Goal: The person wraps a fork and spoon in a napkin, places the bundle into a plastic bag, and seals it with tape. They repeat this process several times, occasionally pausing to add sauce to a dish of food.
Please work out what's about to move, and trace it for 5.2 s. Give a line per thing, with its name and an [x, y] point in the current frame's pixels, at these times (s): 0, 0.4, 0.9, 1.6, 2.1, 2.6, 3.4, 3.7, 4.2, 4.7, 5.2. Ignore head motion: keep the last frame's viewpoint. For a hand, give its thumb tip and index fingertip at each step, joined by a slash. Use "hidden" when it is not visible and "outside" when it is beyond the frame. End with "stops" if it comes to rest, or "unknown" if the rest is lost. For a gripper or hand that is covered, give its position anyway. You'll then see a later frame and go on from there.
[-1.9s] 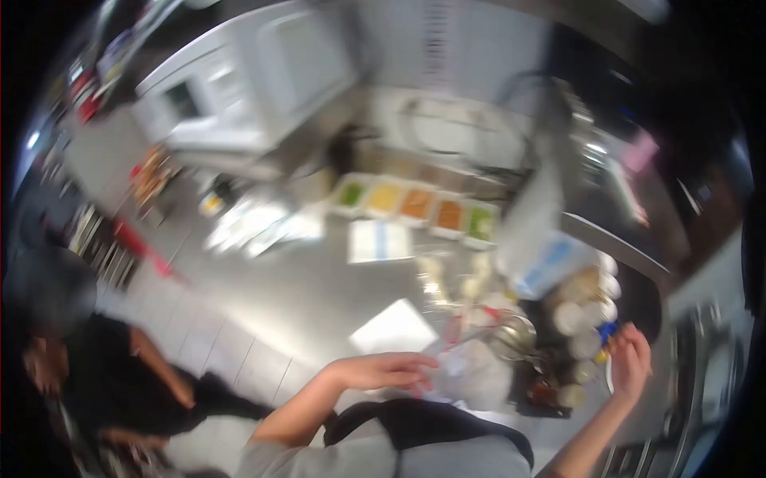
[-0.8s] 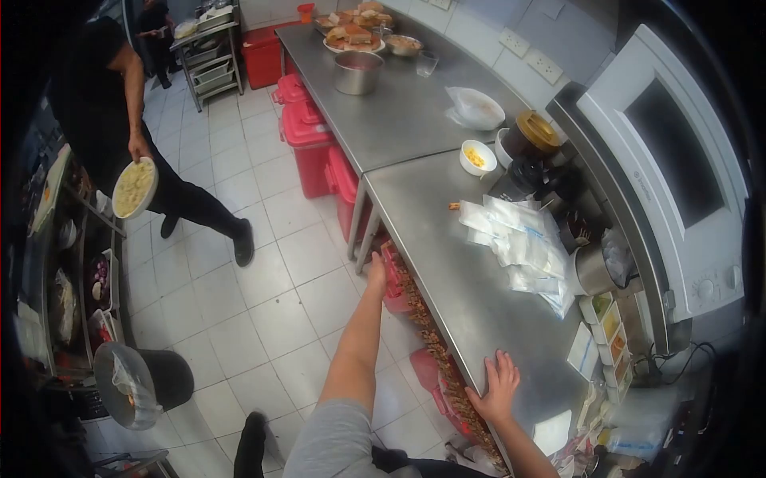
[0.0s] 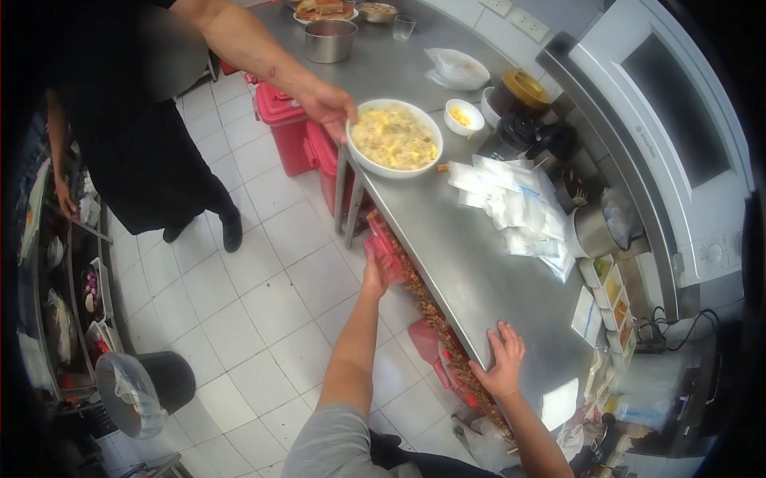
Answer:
wooden clothespin: hidden hidden [371, 265] hidden hidden outside hidden hidden hidden hidden hidden
cream plastic spoon: hidden hidden hidden hidden hidden hidden hidden [623, 415] [620, 409] [604, 417] [606, 419]
left hand: [367, 247]/[385, 249] [372, 254]/[390, 251] [362, 268]/[365, 270] [579, 447]/[595, 435] [577, 443]/[578, 440] [587, 439]/[588, 437] [585, 446]/[591, 442] [562, 454]/[566, 451] [592, 400]/[600, 398] [591, 401]/[594, 397] [594, 391]/[599, 385]

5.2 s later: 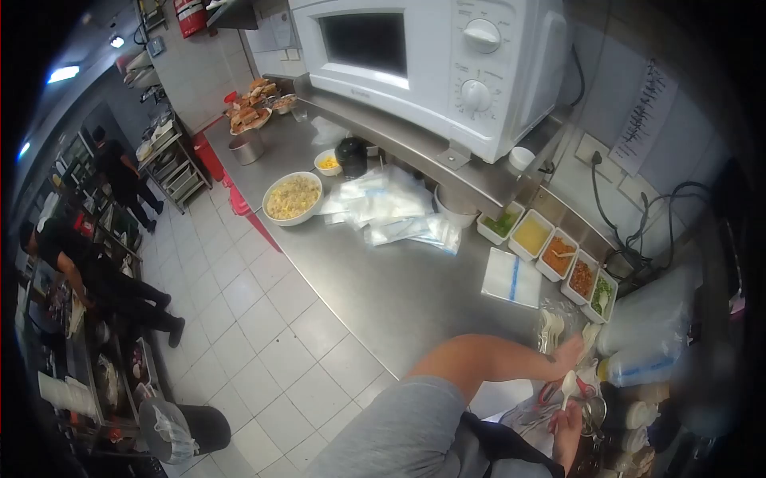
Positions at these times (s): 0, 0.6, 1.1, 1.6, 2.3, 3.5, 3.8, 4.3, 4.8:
stack of white napkins: [500, 398] [500, 398] [500, 398] [500, 398] [500, 398] [473, 326] [467, 333] stops
cream plastic spoon: [567, 388] [564, 354] [570, 364] [574, 429] [539, 398] [516, 363] [462, 319] stops
cream plastic fork: hidden hidden [557, 347] [551, 405] [530, 394] [512, 363] [461, 320] [462, 326] [458, 327]
left hand: [565, 360]/[572, 351] [542, 338]/[550, 334] [535, 359]/[538, 357] [549, 386]/[555, 366] [542, 370]/[553, 358] [462, 347]/[470, 324] [455, 357]/[465, 343] [448, 354]/[453, 345] [451, 350]/[453, 347]
right hand: [561, 413]/[565, 405] [555, 364]/[560, 367] [563, 379]/[567, 379] [539, 440]/[538, 443] [517, 407]/[516, 395] [518, 381]/[519, 369] [473, 331]/[472, 322] [465, 340]/[467, 331] [471, 338]/[472, 327]

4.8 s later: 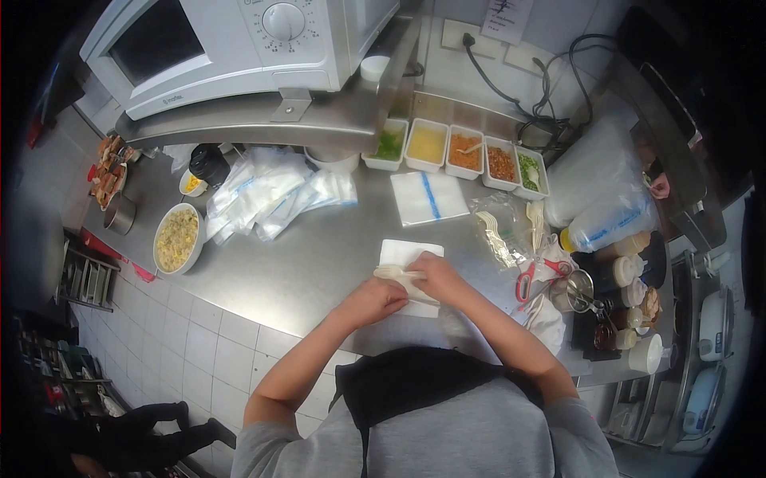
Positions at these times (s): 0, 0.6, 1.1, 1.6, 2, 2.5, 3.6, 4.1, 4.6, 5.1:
stack of white napkins: [410, 277] [410, 277] [410, 277] [410, 277] [410, 277] [410, 277] [414, 280] [486, 247] [505, 258] [505, 258]
white paper napkin: [409, 277] [403, 253] [402, 262] [400, 260] [421, 272] [590, 350] [576, 342] [545, 339] [545, 336] [468, 279]
clear plastic bag with blue stripe: hidden hidden hidden hidden hidden hidden hidden hidden [456, 208] [459, 239]
left hand: [404, 304]/[404, 300] [393, 232]/[397, 218] [388, 273]/[393, 260] [392, 267]/[394, 261] [409, 278]/[411, 274] [531, 341]/[541, 331] [415, 240]/[386, 227] [486, 225]/[463, 199] [442, 226]/[439, 210] [451, 253]/[435, 248]
right hand: [417, 279]/[412, 268] [417, 267]/[405, 248] [411, 273]/[405, 253] [417, 265]/[419, 262] [431, 292]/[418, 285] [582, 367]/[576, 358] [567, 352]/[559, 345] [537, 357]/[528, 348] [540, 353]/[529, 343] [453, 263]/[450, 263]

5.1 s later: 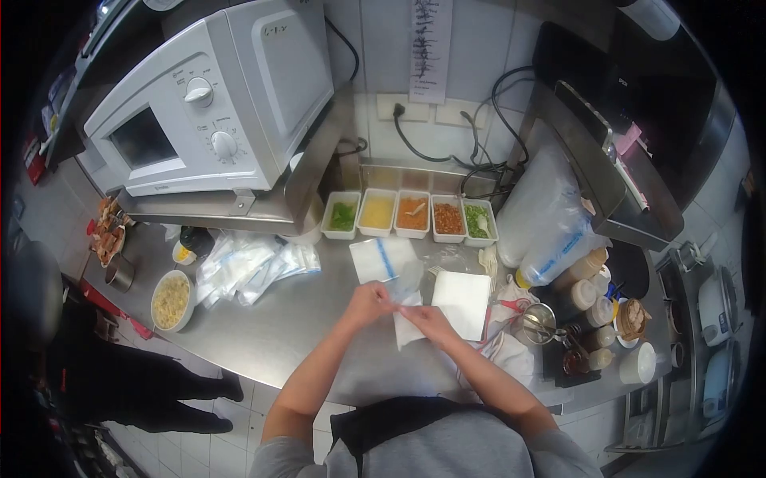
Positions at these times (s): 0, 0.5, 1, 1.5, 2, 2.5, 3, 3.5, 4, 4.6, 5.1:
white paper napkin: [409, 327] [412, 332] [441, 358] [484, 380] [412, 346] [416, 353] [419, 352] [424, 350] [372, 336] [346, 357] [350, 352]
clear plastic bag with blue stripe: [406, 294] [399, 287] [410, 334] [448, 353] [381, 315] [358, 317] [370, 309] [372, 319] [385, 328] [362, 346] [363, 344]
left hand: [398, 307]/[384, 304] [374, 265]/[370, 256] [388, 279]/[392, 267] [394, 312]/[404, 321] [381, 327]/[367, 320] [379, 331]/[372, 331] [366, 329]/[370, 327] [396, 347]/[405, 320] [421, 378]/[445, 349] [329, 315]/[336, 318] [318, 318]/[323, 311]
right hand: [402, 315]/[403, 316] [412, 315]/[412, 321] [443, 351]/[439, 351] [494, 377]/[490, 373] [412, 353]/[411, 345] [407, 346]/[410, 347] [414, 347]/[417, 345] [430, 362]/[421, 343] [385, 344]/[370, 325] [365, 366]/[352, 357] [364, 360]/[360, 354]

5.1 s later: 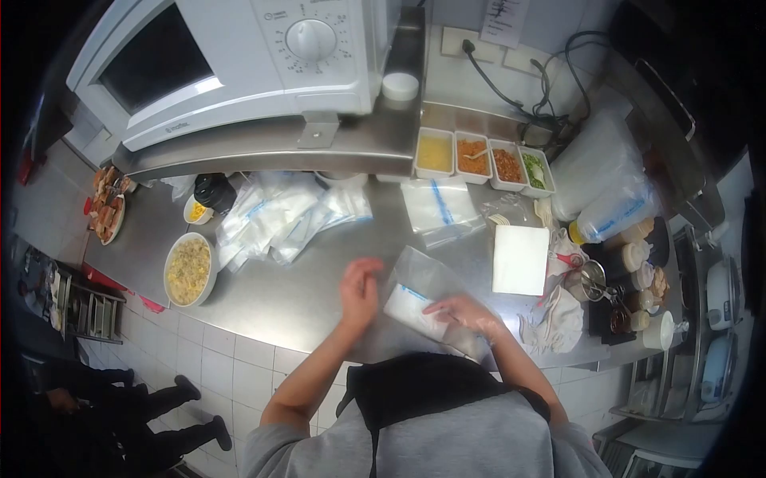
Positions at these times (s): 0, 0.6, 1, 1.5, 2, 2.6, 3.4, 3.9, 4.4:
white paper napkin: [416, 311] [417, 325] [383, 325] [393, 328] [401, 304] [409, 274] [416, 275] [419, 276] [443, 308]
clear plastic bag with blue stripe: [431, 301] [420, 307] [413, 306] [404, 315] [419, 286] [425, 282] [433, 277] [437, 277] [453, 297]
left hand: [382, 275]/[387, 266] [417, 312]/[409, 284] [427, 306]/[420, 273] [384, 290]/[385, 266] [376, 282]/[375, 275] [379, 300]/[381, 295] [430, 290]/[437, 269] [433, 289]/[440, 258] [427, 313]/[450, 303]
right hand: [434, 319]/[426, 313] [462, 328]/[473, 287] [431, 314]/[447, 276] [436, 294]/[438, 261] [464, 277]/[466, 274] [468, 293]/[469, 296] [477, 274]/[481, 259] [461, 278]/[484, 252] [476, 263]/[475, 248]

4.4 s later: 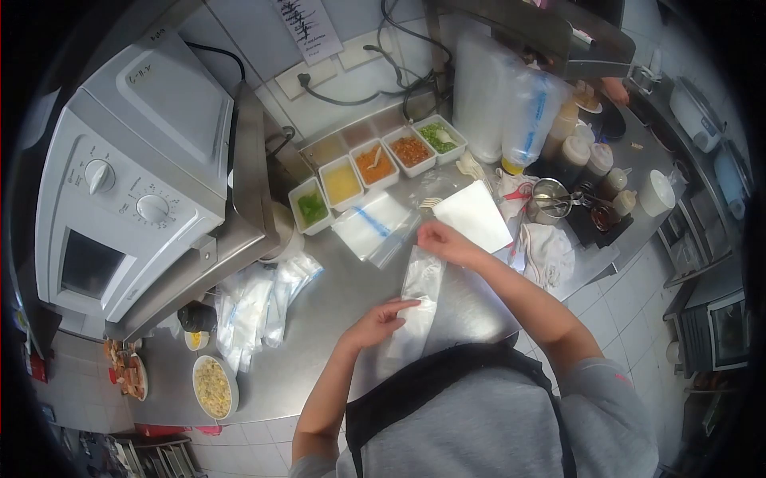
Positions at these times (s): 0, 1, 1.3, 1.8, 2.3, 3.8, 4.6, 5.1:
white paper napkin: [415, 313] [488, 281] [490, 277] [484, 293] [488, 290] [522, 234] [535, 222] [555, 176]
clear plastic bag with blue stripe: [419, 299] [475, 271] [472, 256] [472, 274] [486, 285] [522, 234] [535, 223] [552, 179]
left hand: [403, 325]/[418, 306] [484, 238]/[473, 236] [396, 196]/[392, 207] [461, 263]/[464, 262] [456, 271]/[464, 270] [516, 258]/[509, 241] [532, 247]/[520, 228] [548, 211]/[539, 195]
right hand: [421, 257]/[417, 243] [487, 290]/[477, 270] [490, 285]/[481, 271] [477, 265]/[472, 260] [486, 252]/[484, 257] [634, 160]/[631, 161] [614, 188]/[612, 191] [652, 173]/[645, 165]

